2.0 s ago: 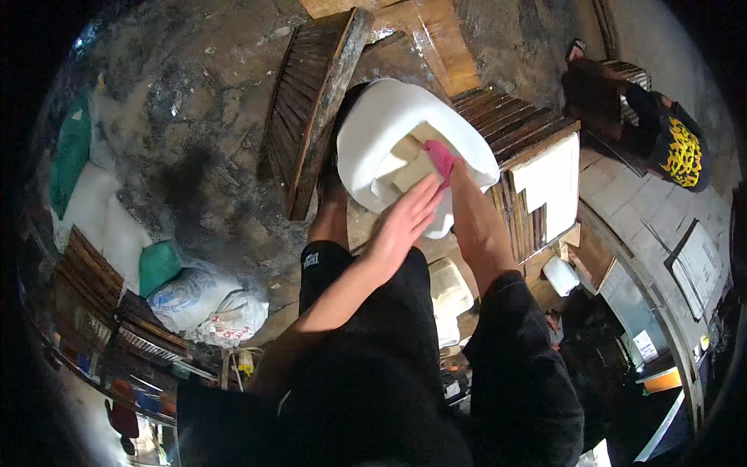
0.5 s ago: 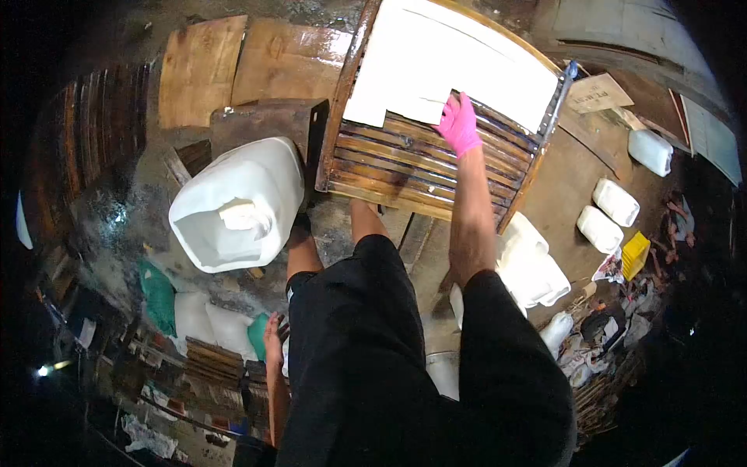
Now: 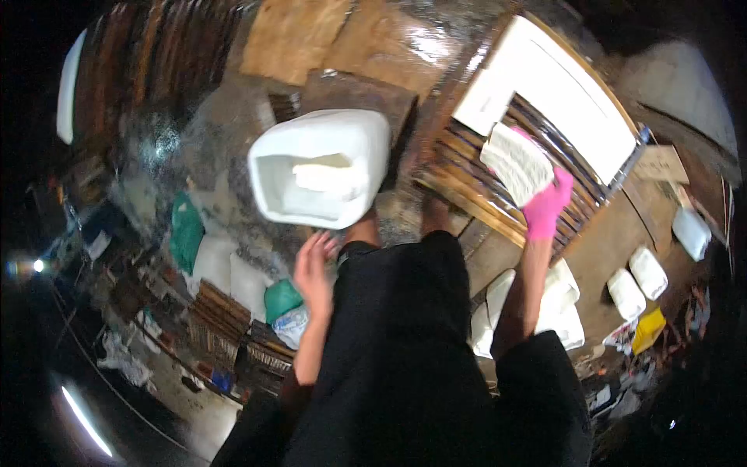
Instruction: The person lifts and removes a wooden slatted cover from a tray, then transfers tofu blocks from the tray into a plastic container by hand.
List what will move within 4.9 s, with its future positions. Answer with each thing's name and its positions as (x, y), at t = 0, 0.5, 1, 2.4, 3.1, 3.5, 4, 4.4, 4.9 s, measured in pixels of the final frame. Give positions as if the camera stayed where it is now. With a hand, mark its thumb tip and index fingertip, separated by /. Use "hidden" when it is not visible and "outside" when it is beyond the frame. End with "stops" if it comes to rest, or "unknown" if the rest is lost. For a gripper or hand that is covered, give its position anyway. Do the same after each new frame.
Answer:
bunch of white tofu blocks: (516, 162) (298, 172) hidden hidden hidden hidden hidden hidden hidden
bunch of white tofu blocks: (589, 152) (589, 152) (589, 152) (589, 152) (595, 151) (577, 193) (297, 179) (344, 157) hidden
left hand: (316, 248)/(316, 234) (284, 167)/(296, 158) (244, 221)/(258, 208) (463, 124)/(458, 109) (382, 221)/(380, 212) (437, 214)/(442, 192) (286, 182)/(304, 175) (335, 143)/(336, 132) (363, 144)/(368, 142)
right hand: (550, 168)/(525, 146) (296, 159)/(298, 161) (329, 122)/(330, 116) (596, 174)/(602, 170) (621, 154)/(606, 138) (601, 212)/(588, 181) (275, 194)/(278, 182) (333, 139)/(339, 132) (344, 134)/(350, 126)

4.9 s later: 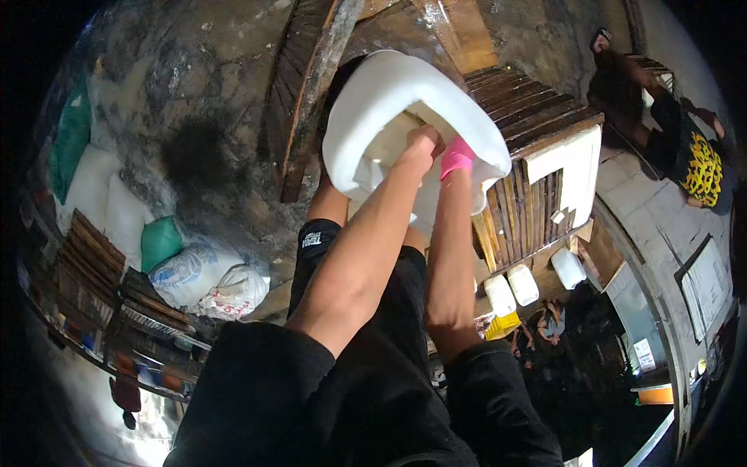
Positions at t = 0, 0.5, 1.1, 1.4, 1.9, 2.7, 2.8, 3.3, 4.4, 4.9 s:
bunch of white tofu blocks: (568, 190) (568, 190) (568, 190) (566, 203) (567, 242) (377, 124) hidden hidden hidden hidden
bunch of white tofu blocks: hidden (572, 178) (572, 178) (572, 178) (572, 178) (572, 178) (572, 178) (572, 178) (572, 179) (547, 253)
left hand: (434, 128)/(438, 129) (446, 146)/(440, 138) (465, 260)/(444, 232) (464, 262)/(446, 240) (538, 261)/(532, 234) (311, 240)/(312, 206) (265, 245)/(270, 214) (240, 218)/(250, 198) (350, 282)/(341, 272) (547, 281)/(549, 242)
right hand: (451, 120)/(454, 112) (551, 238)/(549, 238) (573, 212)/(575, 211) (580, 212)/(574, 198) (570, 252)/(567, 238) (367, 86)/(373, 74) (367, 88)/(375, 78) (360, 132)/(364, 121) (583, 189)/(577, 170) (545, 279)/(542, 243)

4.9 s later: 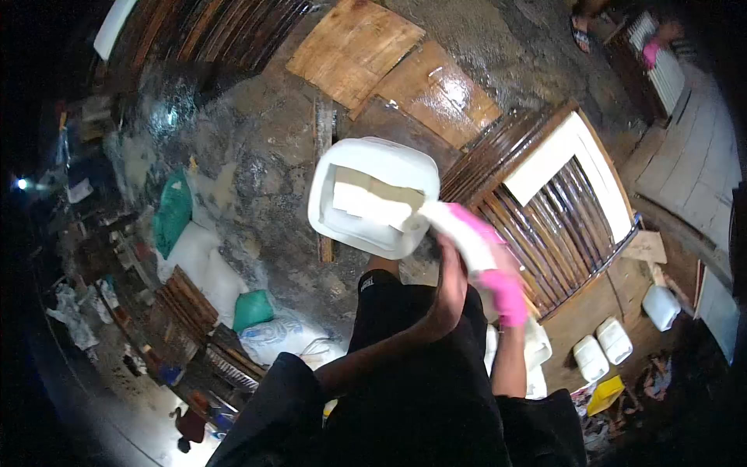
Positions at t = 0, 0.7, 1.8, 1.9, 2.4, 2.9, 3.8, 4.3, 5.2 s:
bunch of white tofu blocks: (460, 237) (381, 203) hidden hidden hidden hidden hidden hidden hidden
bunch of white tofu blocks: (529, 180) (529, 180) (529, 180) (528, 183) (557, 239) (535, 231) (375, 215) (416, 205) hidden
left hand: (439, 255)/(441, 222) (265, 249)/(284, 235) (536, 184)/(534, 158) (541, 180)/(541, 154) (565, 237)/(575, 222) (533, 250)/(538, 215) (358, 218)/(372, 212) (385, 204)/(392, 209) (280, 264)/(294, 256)
right hand: (490, 273)/(484, 239) (369, 178)/(384, 180) (516, 206)/(560, 196) (518, 195)/(560, 186) (548, 239)/(572, 248) (566, 239)/(565, 229) (353, 210)/(355, 202) (407, 178)/(430, 179) (411, 202)/(410, 181)

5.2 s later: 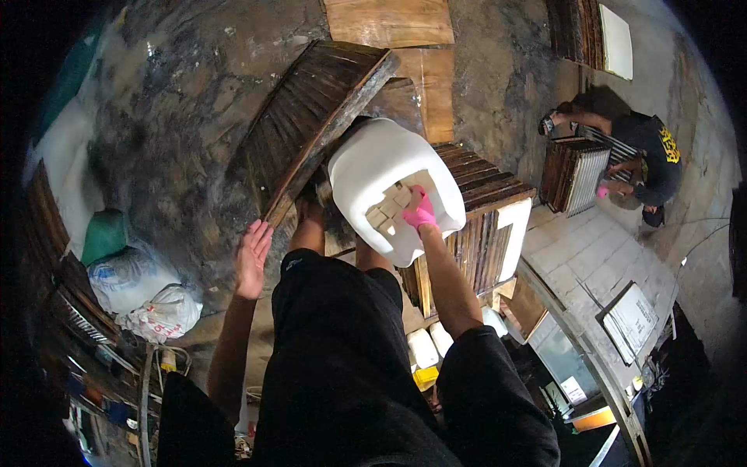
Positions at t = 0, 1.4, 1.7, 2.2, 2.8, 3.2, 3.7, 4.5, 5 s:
bunch of white tofu blocks: (510, 262) (510, 262) (510, 262) (507, 268) (499, 291) (467, 276) (403, 191) hidden hidden
left hand: (246, 231)/(259, 221) (292, 280)/(290, 281) (280, 326)/(279, 321) (319, 346)/(308, 337) (396, 321)/(385, 310) (468, 283)/(472, 261) (426, 198)/(405, 173) (303, 247)/(306, 231) (289, 239)/(287, 228)
right hand: (404, 208)/(410, 188) (520, 287)/(516, 278) (506, 283)/(504, 280) (519, 273)/(516, 263) (513, 299)/(511, 280) (495, 302)/(489, 271) (409, 164)/(399, 157) (420, 172)/(417, 168) (405, 214)/(401, 207)

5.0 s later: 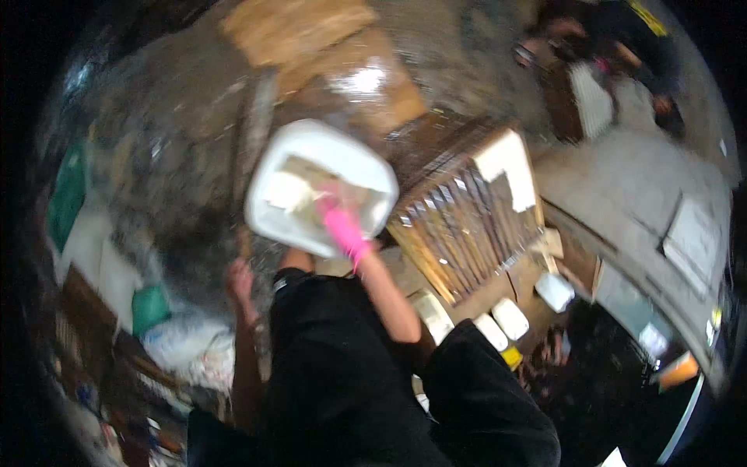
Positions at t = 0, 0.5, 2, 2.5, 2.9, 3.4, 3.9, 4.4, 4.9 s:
bunch of white tofu blocks: (521, 191) (515, 193) (306, 212) (331, 188) hidden hidden hidden hidden hidden
left hand: (235, 271)/(236, 261) (277, 321)/(275, 316) (249, 294)/(252, 286) (253, 314)/(257, 308) (244, 306)/(250, 299) (250, 309)/(255, 302) (237, 292)/(241, 284) (268, 221)/(258, 220) (266, 220)/(256, 219)
right hand: (316, 208)/(318, 203) (519, 207)/(523, 209) (314, 204)/(306, 197) (331, 164)/(336, 157) (345, 169)/(357, 161) (351, 180)/(370, 176) (333, 189)/(335, 188) (516, 205)/(512, 203) (534, 174)/(521, 163)

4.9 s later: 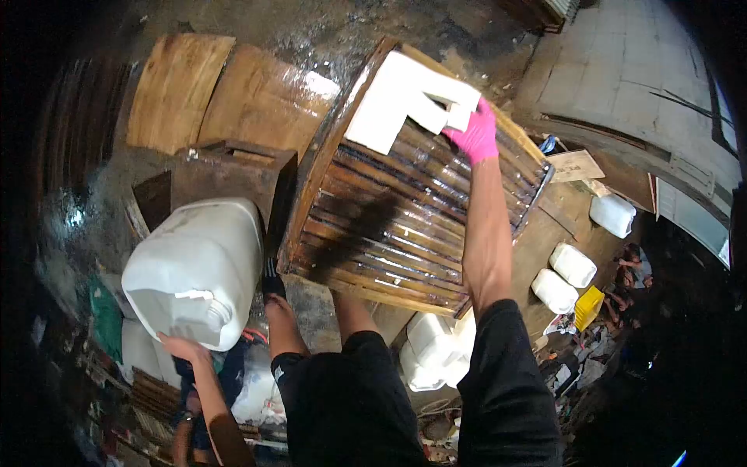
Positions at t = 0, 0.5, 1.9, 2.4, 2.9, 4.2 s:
bunch of white tofu blocks: (449, 105) (456, 151) (192, 265) hidden hidden hidden
bunch of white tofu blocks: (381, 111) (381, 111) (381, 111) (381, 111) (381, 111) (421, 234)
left hand: (157, 332)/(164, 325) (159, 337)/(164, 331) (130, 325)/(124, 312) (131, 325)/(127, 310) (130, 325)/(132, 310) (418, 275)/(412, 221)
right hand: (480, 97)/(451, 90) (490, 159)/(467, 130) (163, 260)/(172, 245) (188, 290)/(199, 274) (198, 286)/(203, 266) (457, 242)/(469, 230)

